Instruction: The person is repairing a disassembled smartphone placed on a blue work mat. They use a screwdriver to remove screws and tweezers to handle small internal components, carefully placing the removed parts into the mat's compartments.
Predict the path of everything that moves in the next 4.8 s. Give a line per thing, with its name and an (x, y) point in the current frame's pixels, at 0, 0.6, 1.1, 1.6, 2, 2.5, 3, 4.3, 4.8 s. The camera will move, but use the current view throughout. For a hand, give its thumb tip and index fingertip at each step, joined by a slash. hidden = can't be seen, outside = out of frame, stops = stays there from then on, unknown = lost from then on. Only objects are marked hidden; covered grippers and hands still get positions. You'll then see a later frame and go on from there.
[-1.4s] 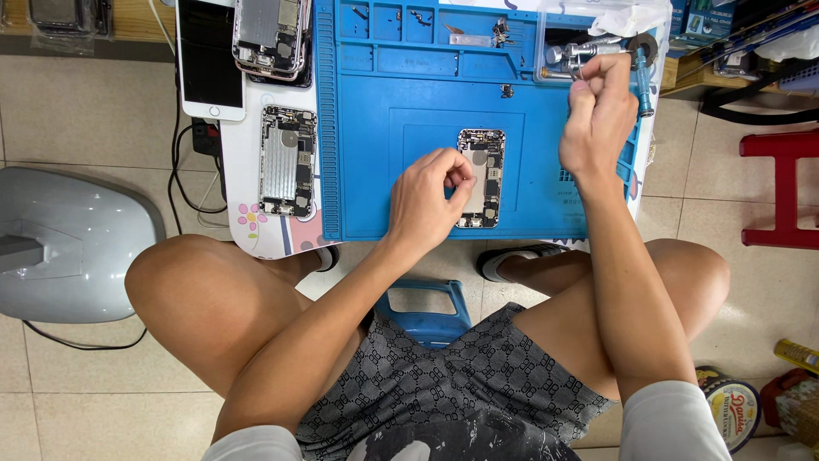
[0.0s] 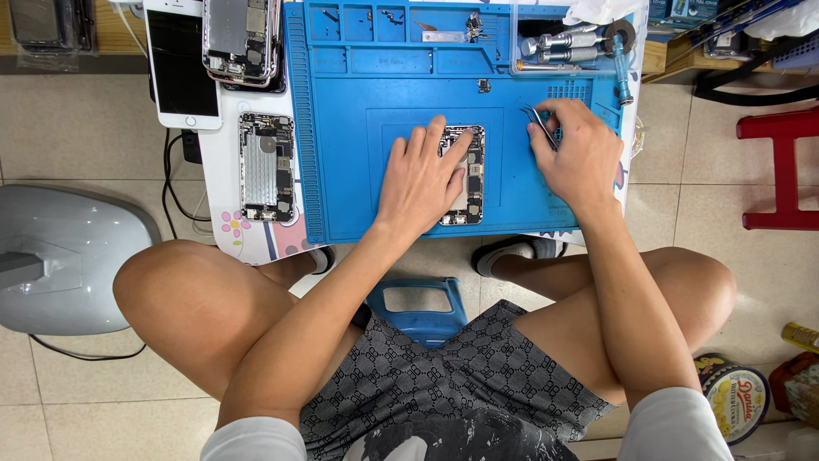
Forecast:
curved metal tweezers: (544, 128) (520, 143) (511, 140) (507, 145) (506, 145) (507, 148) (510, 148) (540, 123) (540, 123)
blue precision screwdriver: (623, 72) (623, 72) (623, 72) (623, 72) (623, 72) (623, 72) (623, 72) (640, 63) (542, 116)
right hand: (535, 125)/(540, 110) (503, 141)/(507, 135) (493, 133)/(486, 132) (490, 136)/(484, 135) (490, 135)/(483, 135) (488, 135)/(484, 138) (492, 134)/(486, 134) (640, 64)/(642, 55) (544, 105)/(551, 104)

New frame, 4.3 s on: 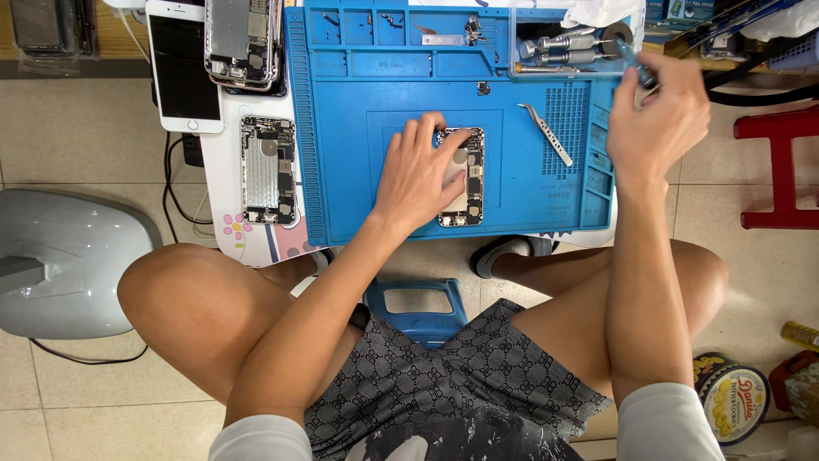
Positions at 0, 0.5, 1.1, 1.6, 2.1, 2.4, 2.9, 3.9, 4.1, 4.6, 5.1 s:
blue precision screwdriver: (637, 67) (540, 119) (505, 126) (497, 129) (491, 127) (487, 126) (494, 124) (506, 120) (503, 120) (498, 119) (490, 119)
right hand: (637, 68)/(639, 59) (543, 109)/(549, 107) (499, 121)/(505, 121) (487, 120)/(498, 120) (480, 120)/(484, 108) (479, 126)/(484, 110) (474, 121)/(486, 101) (494, 121)/(499, 104) (487, 122)/(490, 107) (485, 122)/(487, 105) (472, 111)/(482, 108)

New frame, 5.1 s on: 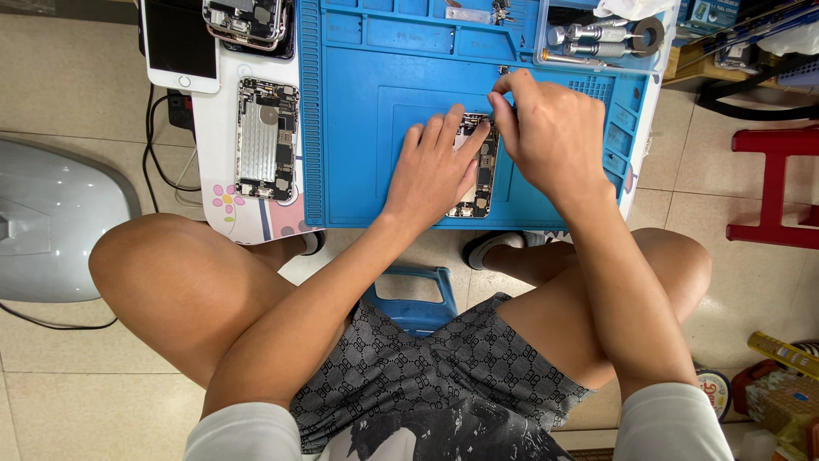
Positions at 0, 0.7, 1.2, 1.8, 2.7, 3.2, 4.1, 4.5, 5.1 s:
blue precision screwdriver: (514, 105) (515, 106) (516, 108) (516, 109) (517, 107) (528, 102) (549, 104) (652, 66) (671, 35)
left hand: (472, 157)/(483, 121) (473, 157)/(484, 121) (474, 156)/(485, 122) (474, 157)/(484, 123) (475, 157)/(485, 120) (475, 157)/(482, 123) (478, 125)/(480, 117) (466, 110)/(466, 112) (466, 109)/(463, 115)
right hand: (495, 94)/(507, 93) (500, 105)/(498, 80) (495, 92)/(505, 84) (493, 90)/(509, 85) (505, 104)/(507, 79) (510, 107)/(516, 81) (532, 93)/(555, 80) (641, 33)/(654, 43) (665, 32)/(668, 22)

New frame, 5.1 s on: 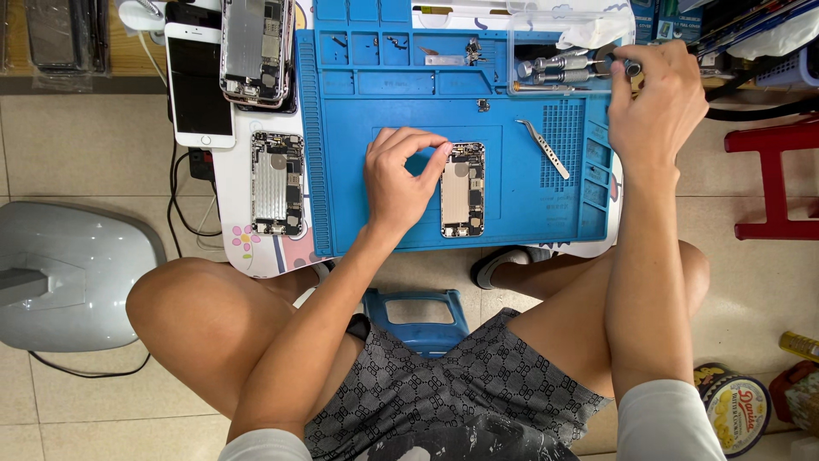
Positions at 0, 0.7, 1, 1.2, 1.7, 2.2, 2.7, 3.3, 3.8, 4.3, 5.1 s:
curved metal tweezers: (545, 149) (545, 149) (545, 149) (545, 145) (517, 152) (582, 135) (579, 141) (590, 165) (586, 168) (590, 160) (543, 191)
blue precision screwdriver: (624, 64) (601, 77) stops
left hand: (448, 144)/(446, 149) (445, 141)/(446, 141) (431, 128)/(434, 127) (434, 130)/(435, 128) (435, 135)/(440, 132) (432, 199)/(424, 205) (427, 208)/(426, 209) (433, 209)/(428, 209) (433, 217)/(427, 219) (441, 208)/(437, 211) (464, 186)/(468, 181)
right hand: (620, 62)/(620, 53) (574, 116)/(584, 99) (538, 138)/(551, 134) (540, 136)/(548, 138) (535, 140)/(520, 133) (558, 119)/(543, 118) (554, 122)/(537, 118) (558, 148)/(541, 146) (558, 148)/(541, 144) (561, 140)/(538, 137) (499, 182)/(510, 182)

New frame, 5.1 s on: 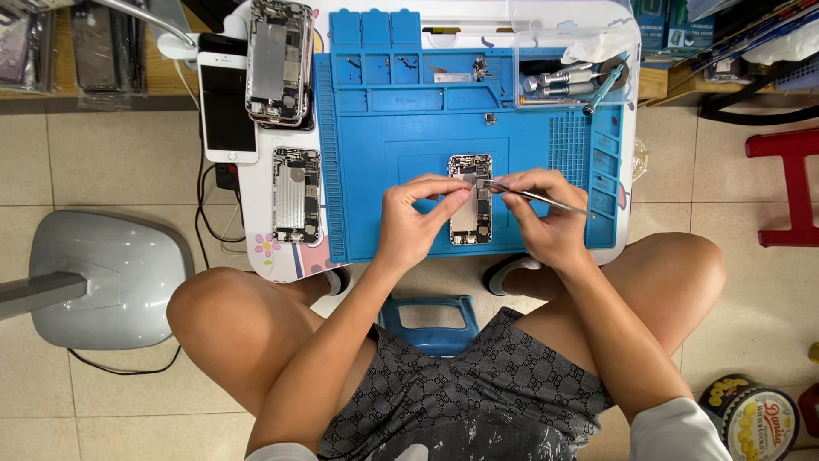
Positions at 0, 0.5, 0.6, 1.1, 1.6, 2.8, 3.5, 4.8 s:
curved metal tweezers: (541, 199) (549, 229) (550, 234) (551, 253) (550, 254) (555, 173) (517, 123) (513, 127)
left hand: (468, 193)/(472, 187) (480, 208)/(482, 204) (483, 210)/(484, 206) (488, 222)/(488, 220) (489, 222)/(489, 220) (471, 202)/(475, 203) (473, 215)/(470, 193) (472, 216)/(474, 191)
right hand: (503, 189)/(514, 188) (504, 213)/(514, 216) (503, 217)/(511, 221) (505, 231)/(513, 238) (502, 232)/(510, 239) (514, 158)/(515, 159) (496, 117)/(492, 115) (489, 119)/(489, 114)

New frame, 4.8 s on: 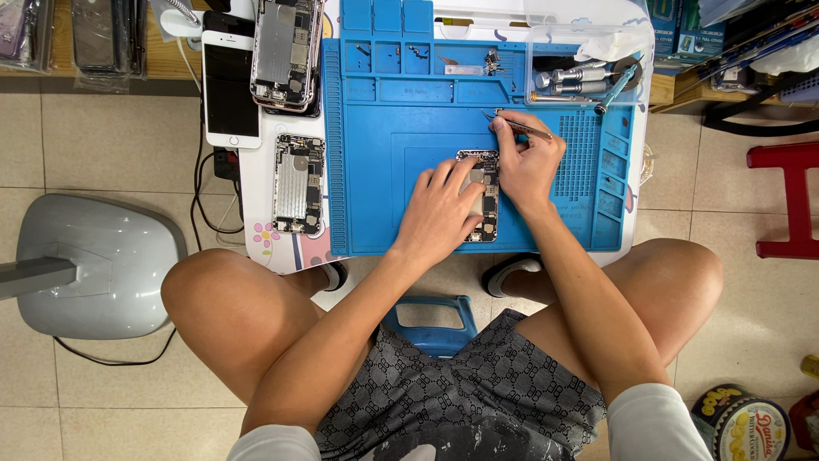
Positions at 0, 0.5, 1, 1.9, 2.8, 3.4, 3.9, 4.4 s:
curved metal tweezers: (522, 128) (536, 132) (554, 163) (544, 161) stops
silver precision screwdriver: (581, 76) (581, 76) (581, 76) (581, 76) (572, 83) (590, 47) (612, 124) (537, 143)
left hand: (477, 217)/(480, 192) (477, 217)/(480, 191) (492, 211)/(482, 183) (497, 199)/(482, 160) (497, 199)/(483, 159) (497, 200)/(483, 160) stops
right hand: (499, 118)/(498, 114) (512, 122)/(513, 115) (548, 159)/(542, 140) (572, 91)/(570, 65) (569, 88)/(562, 79) (570, 69)/(578, 25) (600, 109)/(677, 87) (532, 141)/(558, 125)

